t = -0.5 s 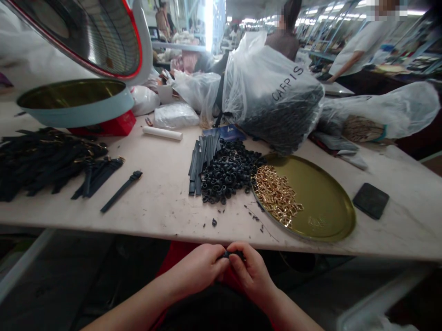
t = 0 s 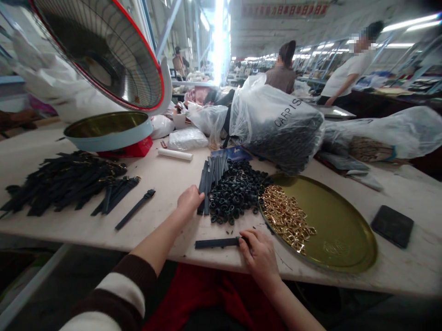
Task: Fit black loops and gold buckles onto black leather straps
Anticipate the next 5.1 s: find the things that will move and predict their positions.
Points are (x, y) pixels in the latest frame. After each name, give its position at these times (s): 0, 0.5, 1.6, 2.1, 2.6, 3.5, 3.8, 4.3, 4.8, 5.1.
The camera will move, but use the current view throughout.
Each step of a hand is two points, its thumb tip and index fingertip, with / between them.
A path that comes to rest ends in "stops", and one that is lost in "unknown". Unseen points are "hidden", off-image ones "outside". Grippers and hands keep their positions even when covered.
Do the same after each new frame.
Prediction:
black leather strap: (202, 190) (176, 231) (226, 246) (235, 281) (234, 289) (234, 267) (233, 272) (232, 289) (231, 271) (225, 247)
gold buckle: hidden hidden hidden hidden (289, 234) (243, 259) (239, 269) (236, 283) (227, 269) hidden
small black loop: hidden (262, 219) (241, 239) (242, 281) hidden hidden hidden hidden hidden hidden
left hand: (203, 193)/(199, 194) (191, 215)/(184, 213) (236, 244)/(236, 261) (241, 287)/(242, 264) (249, 290)/(246, 295) (241, 271)/(244, 268) (242, 271)/(238, 282) (243, 291)/(236, 304) (238, 276)/(236, 267) (230, 248)/(231, 252)
right hand: (243, 240)/(240, 234) (262, 224)/(258, 219) (243, 238)/(247, 242) (246, 283)/(247, 273) (293, 236)/(297, 238) (244, 262)/(247, 258) (246, 262)/(245, 270) (244, 288)/(247, 292) (249, 249)/(246, 264) (246, 211)/(246, 212)

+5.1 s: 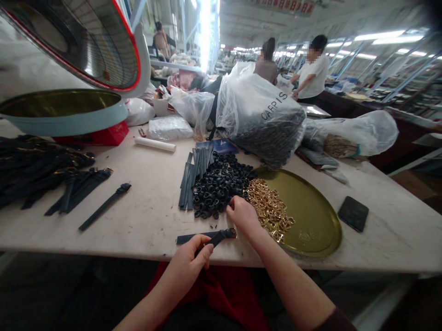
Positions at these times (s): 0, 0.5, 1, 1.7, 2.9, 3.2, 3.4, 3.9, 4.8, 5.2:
black leather strap: (207, 245) (207, 240) (209, 264) (213, 282) (214, 294) (217, 310) (220, 319) outside (223, 293) (212, 236)
gold buckle: hidden hidden hidden (215, 280) (234, 281) (237, 298) hidden hidden hidden hidden
small black loop: (230, 203) (223, 233) (226, 258) (225, 285) (224, 298) (221, 319) (225, 330) outside (226, 293) (224, 234)
left hand: (212, 246)/(213, 249) (213, 239)/(213, 249) (216, 268)/(219, 274) (218, 287)/(217, 272) (223, 307)/(219, 302) outside/(223, 320) outside outside (221, 300)/(221, 318) (218, 236)/(219, 235)
right hand: (230, 206)/(230, 206) (221, 228)/(221, 239) (229, 260)/(226, 263) (243, 287)/(232, 291) (229, 298)/(230, 295) (225, 314)/(227, 300) (229, 314)/(228, 315) outside (234, 297)/(224, 289) (229, 228)/(226, 231)

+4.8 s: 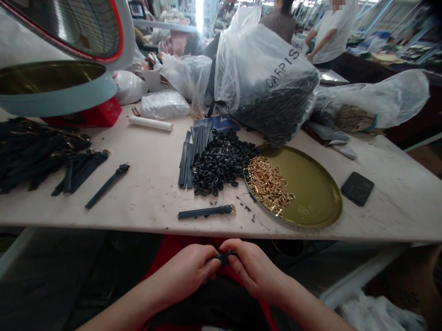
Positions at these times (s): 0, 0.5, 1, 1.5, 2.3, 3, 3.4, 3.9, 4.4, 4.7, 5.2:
black leather strap with gold buckle: (206, 211) (206, 212) (107, 182) (108, 190) stops
black leather strap: (222, 258) (212, 211) (108, 181) (110, 191) stops
black leather strap: hidden hidden (180, 161) (181, 162) (198, 219) (204, 220) (218, 210) (213, 216) (208, 226) (210, 209) (202, 212)
gold buckle: hidden hidden hidden hidden hidden hidden hidden (266, 188) (273, 188) (232, 210) (224, 206)
small black loop: (224, 258) (223, 209) hidden hidden hidden hidden hidden hidden hidden hidden hidden
small black loop: hidden hidden hidden hidden (232, 185) (222, 209) (225, 206) hidden hidden hidden hidden
left hand: (219, 264)/(219, 278) (217, 211)/(218, 210) (117, 176)/(111, 166) (182, 154)/(179, 156) (206, 207)/(205, 216) (211, 218)/(205, 229) (222, 205)/(223, 207) (222, 210)/(220, 221) (216, 220)/(215, 230) (226, 209)/(224, 209) (213, 210)/(215, 214)
right hand: (231, 261)/(221, 255) (227, 204)/(225, 206) (220, 207)/(218, 201) (219, 209)/(218, 202) (234, 191)/(230, 191) (222, 209)/(223, 207) (232, 204)/(233, 198) (268, 188)/(267, 192) (272, 190)/(270, 192) (238, 214)/(239, 216) (230, 203)/(227, 210)

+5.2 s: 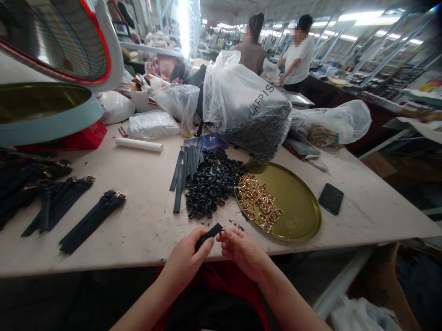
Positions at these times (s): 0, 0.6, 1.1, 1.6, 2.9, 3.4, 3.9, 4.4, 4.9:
black leather strap: (200, 242) (208, 257) (211, 267) (206, 267) (209, 253) (205, 263) (205, 258) (211, 261) (216, 279)
gold buckle: (222, 234) (225, 243) (220, 265) (212, 261) hidden (208, 259) (216, 251) (223, 245) hidden
small black loop: hidden hidden hidden hidden (221, 244) (212, 260) (214, 257) (215, 261) (219, 278)
left hand: (212, 239)/(214, 243) (218, 258)/(219, 267) (220, 266)/(217, 273) (216, 266)/(208, 277) (218, 249)/(212, 258) (210, 266)/(213, 253) (211, 257)/(206, 256) (217, 265)/(217, 266) (221, 282)/(219, 281)
right hand: (227, 232)/(225, 238) (228, 243)/(228, 244) (227, 255)/(222, 262) (218, 266)/(221, 269) (223, 240)/(222, 239) (217, 260)/(214, 254) (213, 258)/(215, 260) (217, 250)/(221, 246) (220, 270)/(221, 269)

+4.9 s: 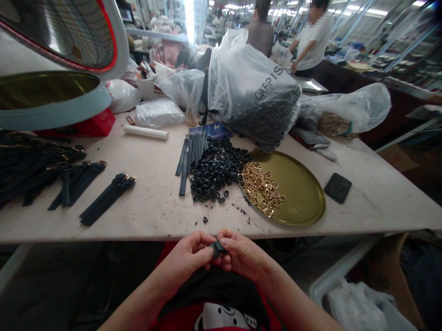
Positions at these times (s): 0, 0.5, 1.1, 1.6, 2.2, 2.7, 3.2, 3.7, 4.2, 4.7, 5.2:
black leather strap: (216, 248) (214, 255) (209, 254) (213, 255) (210, 261) (210, 265) (205, 265) (203, 259) (198, 246) (115, 205) (117, 174)
gold buckle: hidden hidden hidden hidden hidden hidden hidden hidden hidden (137, 188) (125, 171)
small black loop: (219, 247) (215, 256) (215, 253) (215, 255) hidden hidden hidden hidden hidden hidden hidden
left hand: (221, 249)/(219, 250) (214, 258)/(217, 254) (209, 262)/(217, 243) (216, 260)/(211, 274) (209, 266)/(203, 284) (207, 271)/(202, 286) (203, 272)/(200, 281) (199, 266)/(197, 281) (194, 252)/(194, 264) (136, 198)/(132, 192) (159, 179)/(158, 168)
right hand: (220, 241)/(221, 242) (218, 252)/(221, 250) (221, 253)/(220, 249) (220, 255)/(221, 252) (221, 264)/(219, 268) (218, 266)/(216, 265) (215, 263)/(213, 260) (212, 261)/(205, 260) (205, 248)/(201, 243) (210, 217)/(207, 213) (237, 167)/(237, 161)

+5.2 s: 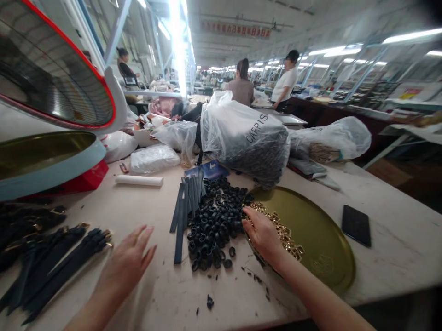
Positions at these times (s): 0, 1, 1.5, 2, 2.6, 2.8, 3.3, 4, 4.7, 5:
pile of black loops: (215, 222) (215, 234) (222, 224) (222, 224) (222, 224) (222, 224) (217, 226) (211, 243) (206, 240) (206, 240)
bunch of black leather straps: (188, 200) (188, 200) (188, 200) (188, 200) (188, 200) (188, 200) (188, 200) (180, 198) (183, 197) (197, 203)
left hand: (152, 246)/(152, 230) (220, 203)/(223, 198) (232, 187)/(235, 185) (237, 191)/(236, 186) (240, 187)/(239, 183) (229, 196)/(226, 199) (224, 195)/(224, 194) (205, 201)/(205, 194) (188, 193)/(186, 188) (190, 207)/(197, 198)
right hand: (244, 220)/(242, 210) (220, 205)/(215, 202) (249, 182)/(248, 181) (249, 183)/(247, 185) (256, 179)/(252, 178) (248, 184)/(248, 187) (224, 190)/(221, 185) (217, 206)/(215, 201) (198, 196)/(192, 193) (210, 207)/(201, 203)

